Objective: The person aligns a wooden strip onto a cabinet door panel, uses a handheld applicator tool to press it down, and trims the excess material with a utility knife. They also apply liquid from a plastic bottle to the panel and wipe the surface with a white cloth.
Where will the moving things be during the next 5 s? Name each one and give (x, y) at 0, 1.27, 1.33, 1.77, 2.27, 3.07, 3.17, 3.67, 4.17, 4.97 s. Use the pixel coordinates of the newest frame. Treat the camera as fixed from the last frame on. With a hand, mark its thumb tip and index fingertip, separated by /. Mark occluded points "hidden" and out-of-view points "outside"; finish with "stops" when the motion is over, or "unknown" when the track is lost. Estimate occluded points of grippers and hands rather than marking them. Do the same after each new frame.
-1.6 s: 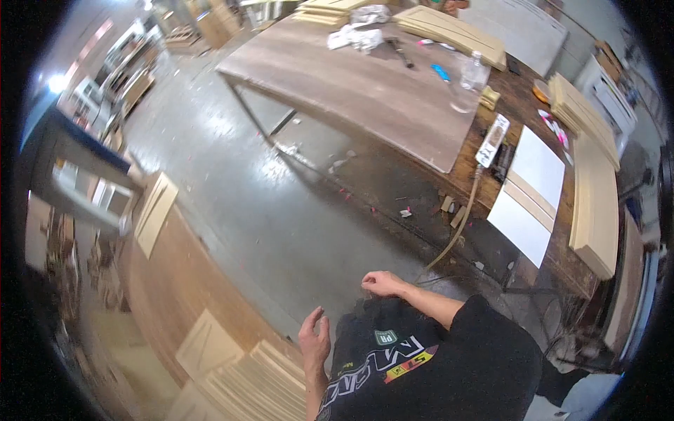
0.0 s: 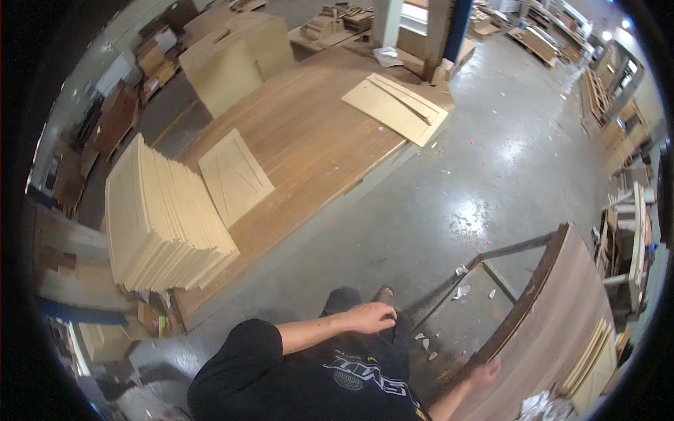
light wooden cabinet door panel: (234, 177) (233, 185) (238, 189) (266, 211) (264, 185) (311, 131) (309, 145) (287, 137) (290, 131) (285, 136)
left hand: (384, 319)/(384, 314) (280, 216)/(272, 212) (288, 223)/(280, 218) (277, 264)/(277, 280) (282, 247)/(289, 253) (250, 179)/(254, 180) (246, 185)/(249, 182) (241, 194)/(242, 191) (243, 190)/(242, 182) (231, 194)/(238, 199)
right hand: (487, 352)/(489, 352) (314, 194)/(320, 196) (317, 198)/(323, 198) (324, 218)/(337, 222) (334, 180)/(345, 188) (388, 86)/(396, 73) (387, 70)/(408, 53) (305, 84)/(305, 37) (308, 86)/(307, 48) (296, 84)/(295, 46)

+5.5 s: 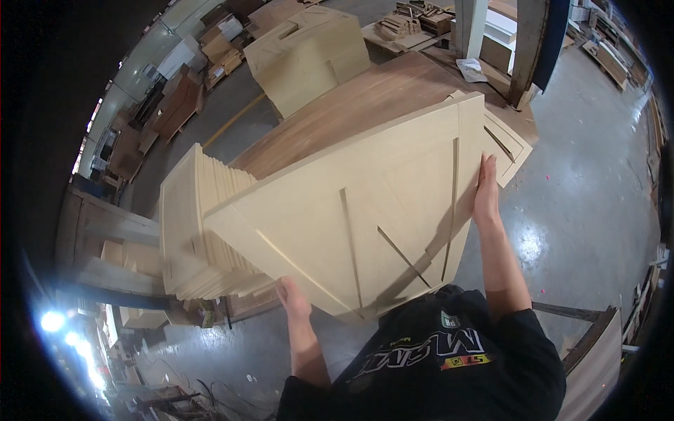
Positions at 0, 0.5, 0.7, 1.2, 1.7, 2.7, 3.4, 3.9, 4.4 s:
light wooden cabinet door panel: (363, 216) (354, 227) (357, 228) (362, 226) (369, 228) (393, 223) (372, 211) (373, 210) (344, 204)
left hand: (281, 274)/(293, 285) (309, 214)/(266, 164) (304, 217)/(265, 177) (304, 211)/(269, 172) (315, 210)/(281, 173) (331, 290)/(326, 268) (387, 312)/(366, 281) (385, 304)/(361, 274) (276, 237)/(275, 233)
right hand: (486, 154)/(465, 157) (444, 177)/(438, 190) (451, 184)/(448, 200) (455, 189)/(449, 199) (461, 194)/(451, 198) (505, 163)/(484, 161) (450, 145)/(426, 152) (447, 144)/(421, 152) (453, 153)/(435, 170)

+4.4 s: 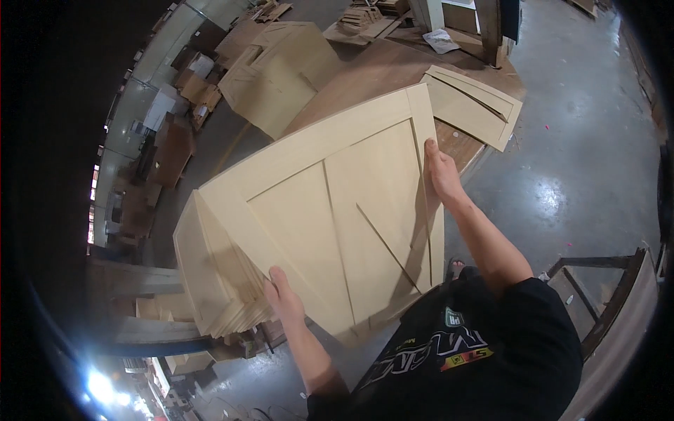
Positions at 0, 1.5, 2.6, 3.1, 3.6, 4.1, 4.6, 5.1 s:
light wooden cabinet door panel: (337, 216) (507, 299) (528, 415) stops
left hand: (273, 266)/(275, 261) (482, 237)/(485, 237) outside outside outside outside outside outside
right hand: (429, 139)/(418, 160) (489, 403)/(496, 384) outside outside outside outside outside outside

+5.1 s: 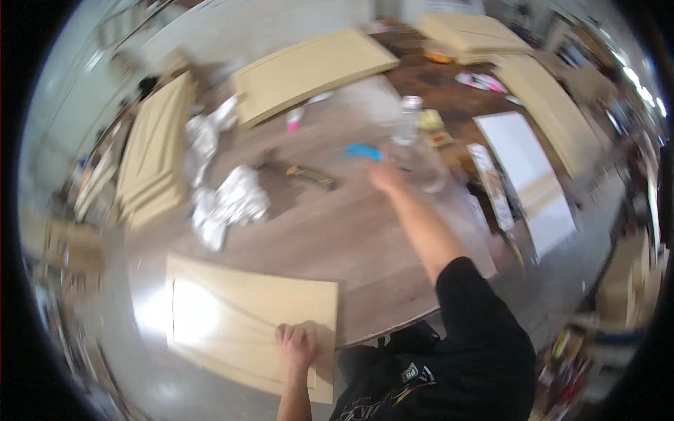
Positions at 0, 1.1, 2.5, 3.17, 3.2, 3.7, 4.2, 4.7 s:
light wooden cabinet door panel: (253, 321) (266, 338) (282, 345) stops
blue utility knife: (366, 154) (346, 325) (318, 339) (317, 339) (316, 339) (319, 338) (322, 333) (385, 243)
left hand: (309, 330)/(306, 330) (295, 329)/(265, 325) (286, 340)/(259, 343) (286, 340)/(259, 343) (286, 340)/(259, 344) (287, 341)/(260, 345) (287, 342)/(260, 346) (294, 338)/(267, 338)
right hand: (367, 158)/(379, 150) (358, 316)/(345, 313) (332, 329)/(325, 339) (332, 331)/(323, 340) (332, 331)/(323, 340) (335, 335)/(326, 339) (336, 328)/(332, 336) (389, 238)/(382, 222)

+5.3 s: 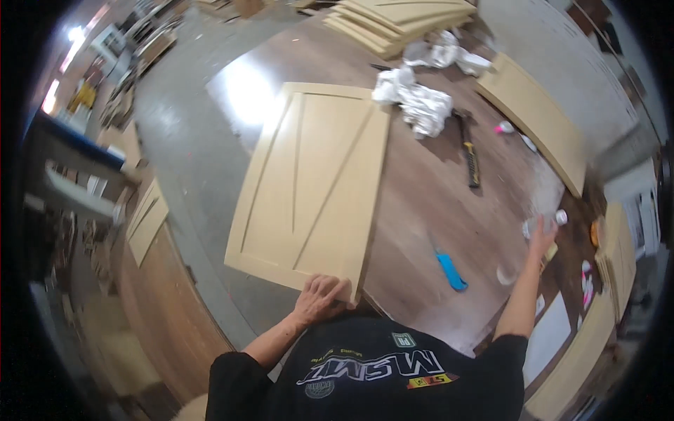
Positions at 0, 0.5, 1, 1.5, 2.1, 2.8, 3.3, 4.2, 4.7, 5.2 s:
light wooden cabinet door panel: (314, 184) (277, 207) (245, 250) (252, 246) (256, 242) (262, 238) (262, 239) (266, 234) (302, 203) (313, 202)
clear plastic bottle: (542, 224) (399, 228) (289, 257) (288, 246) (287, 247) (298, 238) (295, 246) (306, 263) (440, 228) (508, 234)
left hand: (342, 301)/(343, 278) (315, 291)/(319, 283) (307, 309)/(311, 302) (316, 309)/(320, 303) (314, 310)/(320, 302) (317, 310)/(324, 301) (316, 310)/(320, 303) (321, 311)/(327, 303) (356, 291)/(357, 276) (321, 272)/(314, 249)
right hand: (540, 215)/(553, 219) (400, 238)/(398, 194) (307, 248)/(275, 247) (297, 240)/(278, 241) (296, 241)/(279, 241) (307, 230)/(292, 231) (306, 237)/(290, 237) (339, 256)/(304, 238) (448, 210)/(469, 192) (507, 224)/(526, 224)

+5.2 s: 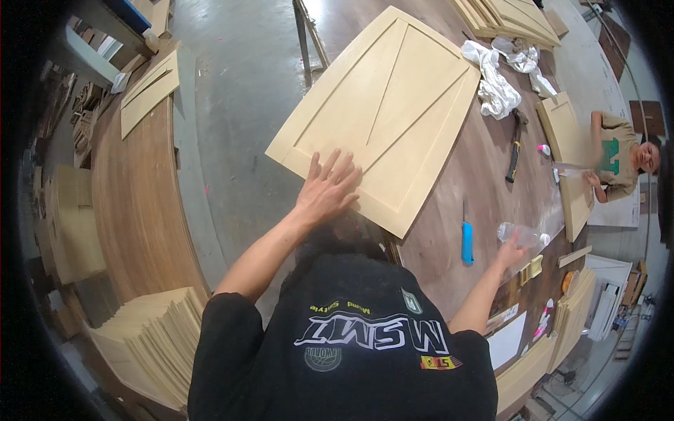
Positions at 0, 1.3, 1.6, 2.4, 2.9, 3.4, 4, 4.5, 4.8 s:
light wooden cabinet door panel: (379, 118) (379, 118) (379, 118) (379, 118) (379, 118) (379, 118) (379, 118) (388, 116) (380, 97)
blue utility knife: (467, 239) (466, 222) (458, 214) (462, 205) (460, 207) (461, 207) (460, 208) (461, 208) (471, 203)
left hand: (356, 193)/(358, 167) (351, 181)/(343, 136) (352, 180)/(342, 135) (336, 141)/(338, 129) (343, 148)/(336, 133) (352, 180)/(349, 133) (345, 177)/(354, 133) (300, 166)/(275, 159) (288, 138)/(294, 136)
right hand: (518, 228)/(531, 237) (459, 228)/(472, 224) (456, 221)/(468, 219) (465, 214)/(476, 214) (461, 215)/(473, 216) (456, 213)/(468, 213) (452, 213)/(464, 211) (454, 210)/(465, 209) (467, 206)/(480, 203)

